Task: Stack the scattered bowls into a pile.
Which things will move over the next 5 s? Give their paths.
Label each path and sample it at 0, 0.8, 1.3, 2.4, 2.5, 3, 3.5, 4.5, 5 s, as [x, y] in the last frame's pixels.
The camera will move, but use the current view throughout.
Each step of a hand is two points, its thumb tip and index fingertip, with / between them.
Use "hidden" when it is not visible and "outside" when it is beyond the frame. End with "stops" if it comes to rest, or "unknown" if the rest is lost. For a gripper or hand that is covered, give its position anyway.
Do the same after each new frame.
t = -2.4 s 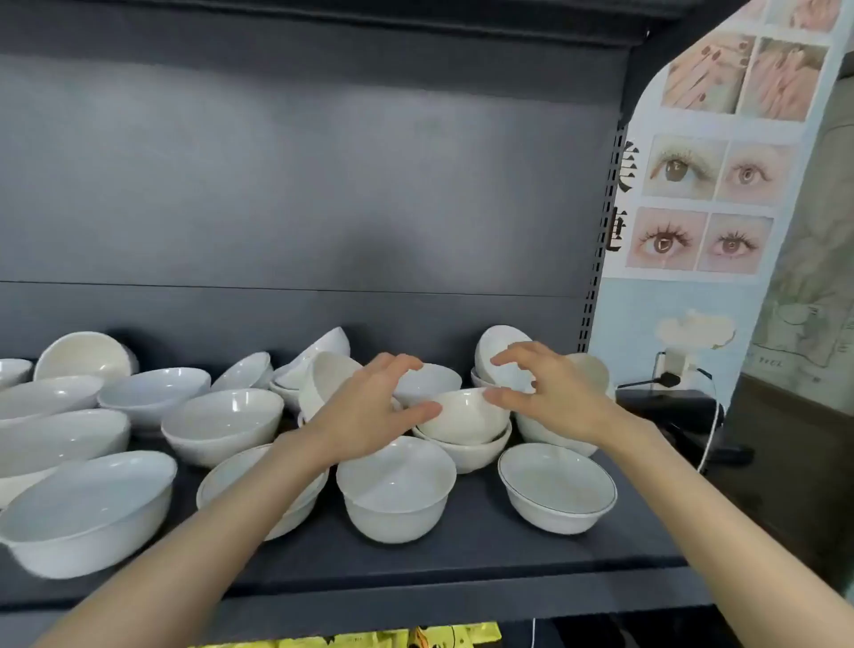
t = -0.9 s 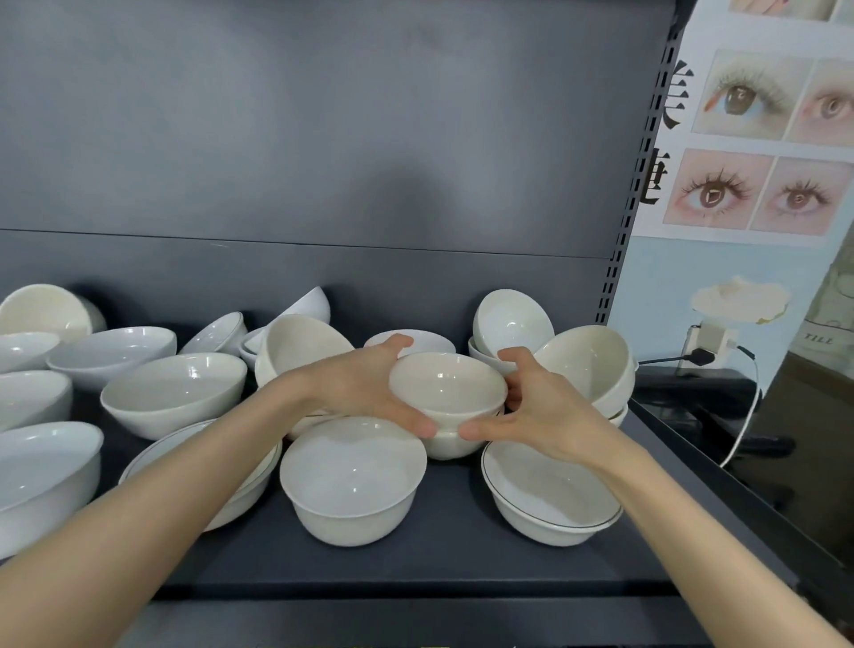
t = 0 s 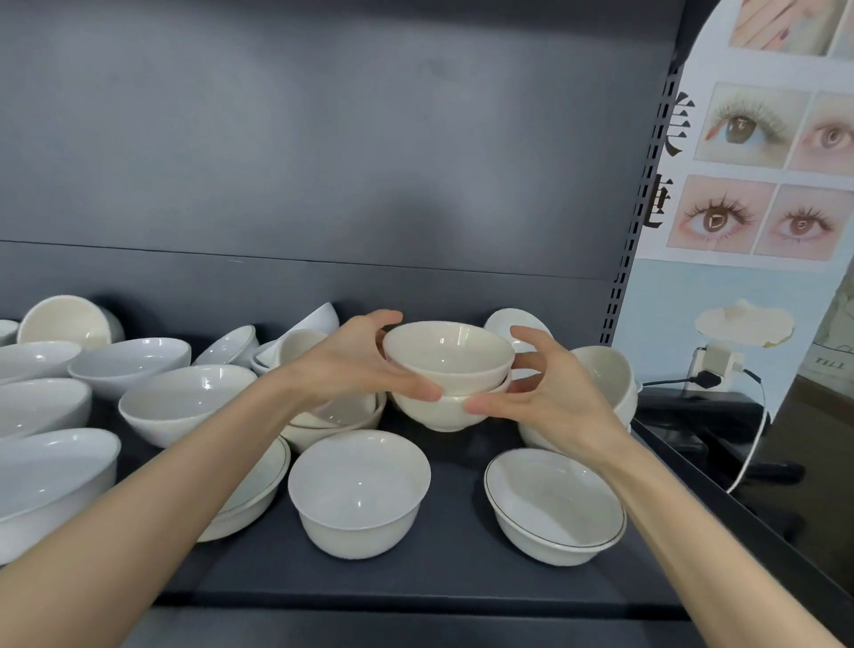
cream ceramic bowl: [447, 355] [327, 311] [315, 331] [313, 353] stops
cream ceramic bowl: [447, 408] [318, 360] [307, 380] [309, 395] stops
cream ceramic bowl: [318, 387] [318, 387] [318, 387] [318, 387] [318, 387] [318, 387] [318, 387] [292, 417] [288, 412]
left hand: [441, 399]/[407, 314] [311, 367]/[314, 308] [299, 377]/[307, 315] [294, 398]/[300, 357] [295, 398]/[299, 358] [297, 379]/[301, 330] [293, 400]/[297, 349] [288, 413]/[302, 348] [288, 413]/[301, 351]
right hand: [461, 406]/[503, 322] [344, 368]/[382, 311] [332, 389]/[393, 321] [336, 403]/[357, 354] [336, 404]/[357, 354] [332, 403]/[353, 360] [330, 405]/[362, 361] [330, 417]/[361, 361] [329, 415]/[359, 360]

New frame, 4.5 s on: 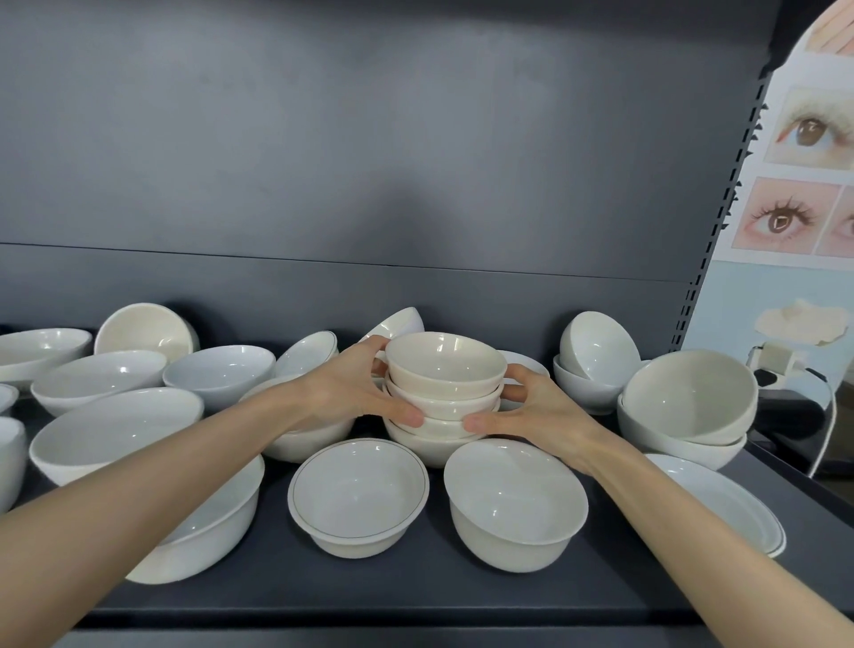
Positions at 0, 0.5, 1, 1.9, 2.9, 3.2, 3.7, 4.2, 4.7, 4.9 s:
cream ceramic bowl: [446, 363] [446, 361] [390, 283] [289, 329] [293, 334] [288, 335] [289, 334] [291, 335] [294, 332] [283, 301]
cream ceramic bowl: [446, 408] [445, 404] [391, 329] [285, 372] [289, 374] [286, 376] [287, 374] [289, 376] [290, 372] [281, 342]
cream ceramic bowl: [443, 429] [443, 425] [387, 353] [267, 393] [272, 397] [267, 398] [268, 397] [275, 399] [275, 394] [265, 364]
cream ceramic bowl: [436, 450] [438, 447] [387, 382] [288, 417] [290, 420] [286, 422] [287, 420] [291, 420] [292, 417] [285, 391]
cream ceramic bowl: [302, 434] [302, 434] [302, 434] [302, 434] [302, 434] [302, 434] [302, 434] [302, 434] [300, 443] [292, 417]
left hand: [417, 423]/[412, 356] [421, 424]/[418, 360] [359, 351]/[365, 279] [253, 388]/[269, 331] [269, 384]/[269, 328] [268, 384]/[248, 326] [266, 384]/[262, 340] [268, 399]/[277, 332] [266, 393]/[274, 345] [252, 362]/[264, 315]
right hand: [462, 427]/[472, 369] [460, 425]/[470, 368] [417, 350]/[422, 299] [296, 394]/[316, 345] [294, 411]/[322, 365] [293, 411]/[322, 365] [289, 407]/[323, 355] [288, 418]/[324, 357] [290, 424]/[320, 366] [285, 396]/[312, 338]

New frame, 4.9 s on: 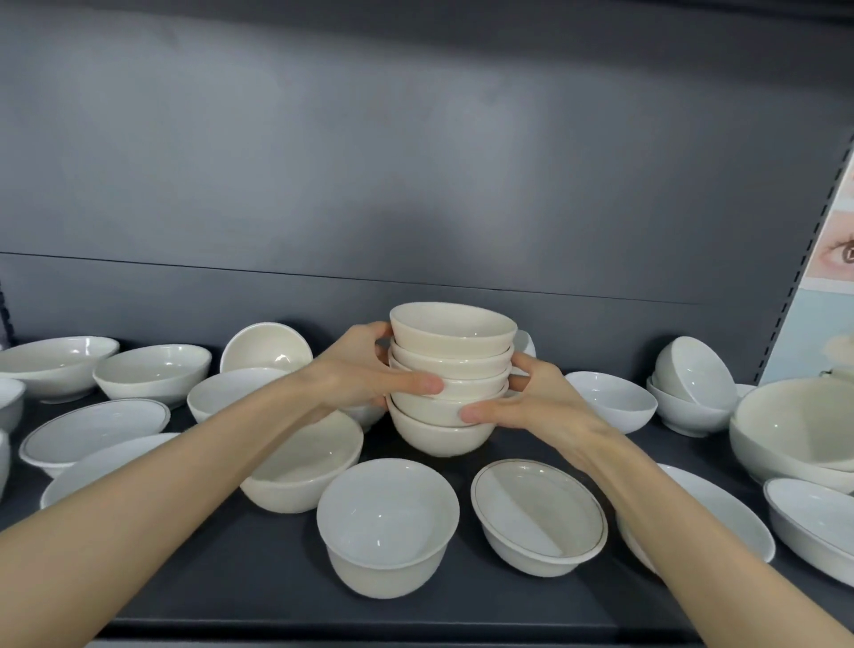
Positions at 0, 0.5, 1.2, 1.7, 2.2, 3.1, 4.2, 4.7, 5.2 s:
cream ceramic bowl: [452, 329] [342, 297] [304, 344] [307, 345] [308, 344] [405, 276] [591, 341] [583, 341] [582, 339]
cream ceramic bowl: [451, 367] [341, 339] [301, 386] [303, 388] [303, 388] [399, 318] [588, 376] [580, 376] [578, 373]
cream ceramic bowl: [450, 389] [342, 364] [305, 408] [307, 413] [307, 413] [398, 345] [582, 397] [575, 396] [572, 393]
cream ceramic bowl: [446, 413] [341, 391] [305, 435] [307, 438] [307, 438] [396, 373] [573, 417] [567, 416] [565, 411]
cream ceramic bowl: [442, 437] [331, 425] [292, 462] [295, 462] [298, 463] [387, 401] [567, 438] [561, 436] [557, 431]
cream ceramic bowl: [304, 465] [304, 465] [304, 465] [304, 465] [303, 490] [384, 430] [567, 461] [561, 458] [559, 456]
left hand: [439, 386]/[426, 340] [312, 364]/[315, 309] [258, 408]/[272, 360] [260, 405]/[266, 341] [262, 414]/[275, 374] [368, 338]/[371, 308] [611, 400]/[593, 370] [589, 400]/[585, 374] [589, 397]/[528, 386]
right hand: [462, 419]/[471, 363] [346, 400]/[369, 341] [289, 446]/[329, 381] [289, 450]/[342, 378] [284, 459]/[328, 384] [393, 395]/[415, 334] [605, 435]/[588, 383] [600, 431]/[581, 378] [615, 423]/[614, 388]

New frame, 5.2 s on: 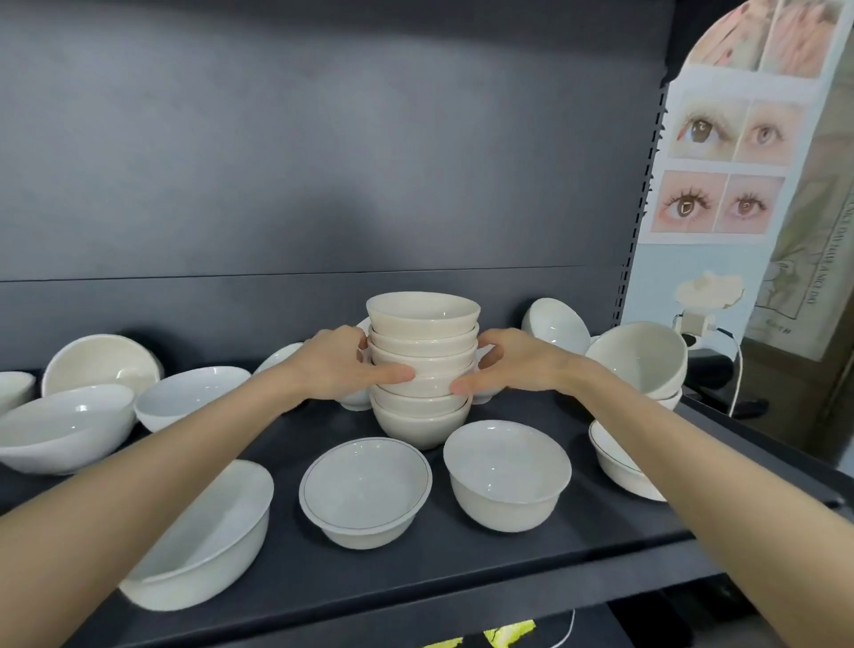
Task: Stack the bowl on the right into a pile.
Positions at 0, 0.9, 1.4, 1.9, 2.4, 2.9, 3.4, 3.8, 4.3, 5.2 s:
small cream bowl: [639, 358] [639, 358] [639, 358] [627, 362] [625, 370] [630, 370] [624, 313] [473, 380] outside outside
small cream bowl: [666, 402] [666, 402] [666, 402] [666, 402] [666, 402] [638, 411] [628, 366] [479, 456] outside outside
left hand: [419, 368]/[374, 365] [708, 381]/[673, 317] [668, 400]/[619, 353] [666, 397]/[592, 351] [646, 390]/[581, 331] [683, 409]/[620, 371] [665, 357]/[604, 313] [519, 474]/[427, 376] outside outside
right hand: [449, 389]/[462, 356] [785, 352]/[756, 298] [708, 365]/[686, 328] [674, 378]/[648, 338] [678, 378]/[660, 361] [669, 398]/[650, 358] [683, 341]/[655, 294] [539, 428]/[513, 346] outside/[44, 413] outside

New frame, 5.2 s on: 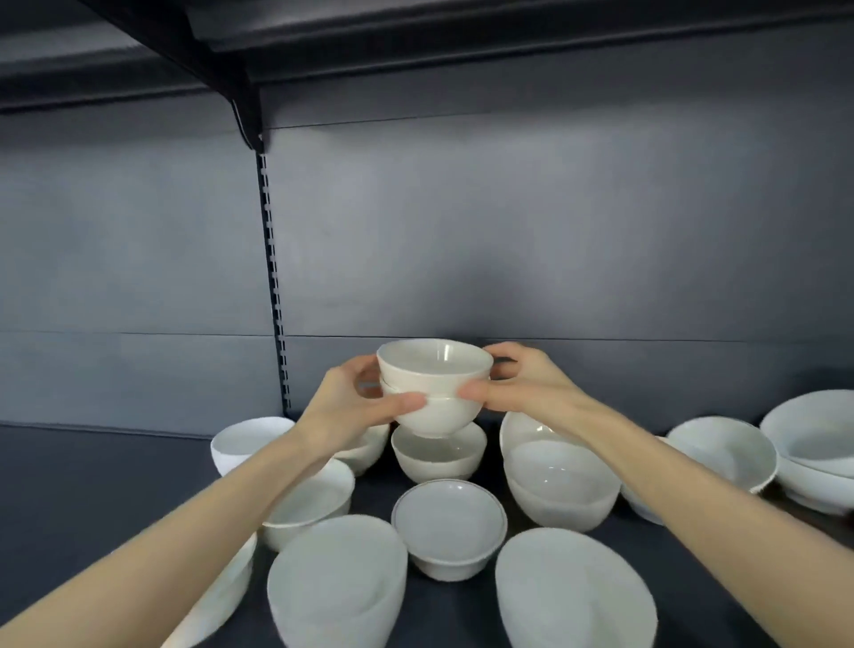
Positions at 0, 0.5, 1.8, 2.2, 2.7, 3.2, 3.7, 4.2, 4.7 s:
small cream bowl: [434, 365] [434, 397] [432, 416] [436, 422] stops
small cream bowl: [435, 413] [434, 440] [441, 455] stops
small cream bowl: [531, 432] [531, 432] [531, 432] [531, 432] [531, 432] [546, 421] [547, 399] [505, 345] [433, 374]
left hand: [419, 402]/[405, 364] [414, 431]/[416, 392] [410, 449]/[411, 413] [431, 421]/[429, 380] [525, 403]/[520, 374] [521, 405]/[507, 407] [521, 366]/[510, 372] [472, 338]/[468, 308] [410, 400]/[412, 354]
right hand: [458, 393]/[469, 356] [444, 427]/[464, 393] [440, 452]/[465, 430] [475, 417]/[488, 375] [578, 408]/[579, 377] [576, 418]/[571, 419] [579, 377]/[568, 377] [541, 317]/[525, 311] [466, 369]/[477, 361]

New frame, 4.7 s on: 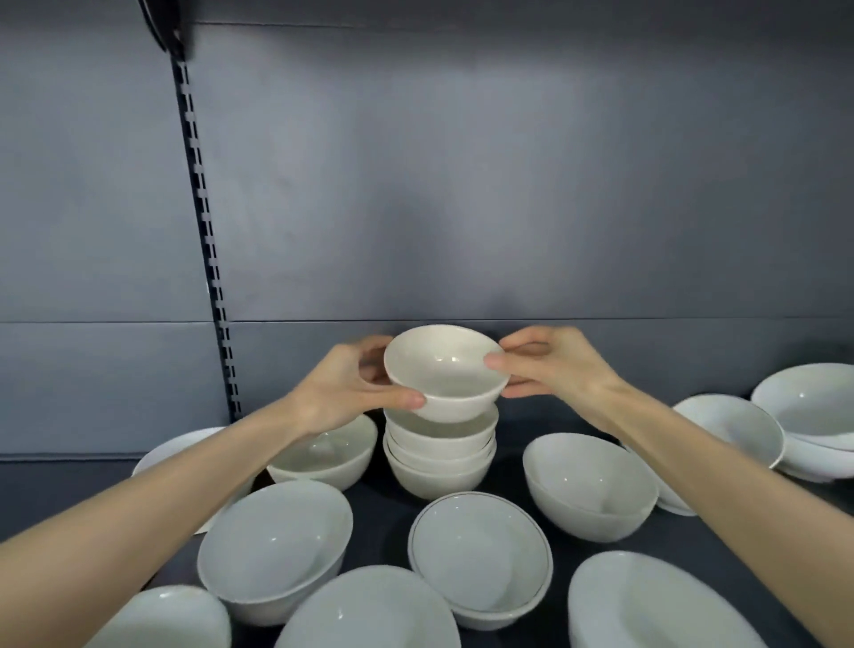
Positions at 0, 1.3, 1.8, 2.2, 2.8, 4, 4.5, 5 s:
small cream bowl: [440, 430] [440, 430] [441, 445] [443, 424] [324, 390] [362, 423] [378, 423] [378, 424]
small cream bowl: [440, 462] [440, 462] [444, 464] [444, 447] [330, 414] [371, 445] [385, 444] [385, 444]
small cream bowl: [440, 484] [440, 484] [444, 483] [445, 470] [331, 440] [373, 463] [387, 463] [386, 463]
small cream bowl: [446, 370] [438, 400] [440, 399] [441, 380] [318, 347] [354, 380] [373, 381] [374, 381]
left hand: [421, 404]/[419, 345] [421, 453]/[411, 386] [421, 488]/[414, 392] [413, 464]/[412, 382] [292, 439]/[296, 355] [330, 465]/[338, 391] [345, 464]/[352, 395] [346, 460]/[354, 391]
right hand: [485, 362]/[492, 350] [476, 419]/[480, 371] [474, 456]/[461, 405] [471, 442]/[460, 390] [348, 404]/[352, 353] [384, 434]/[385, 384] [399, 434]/[401, 385] [399, 440]/[397, 386]

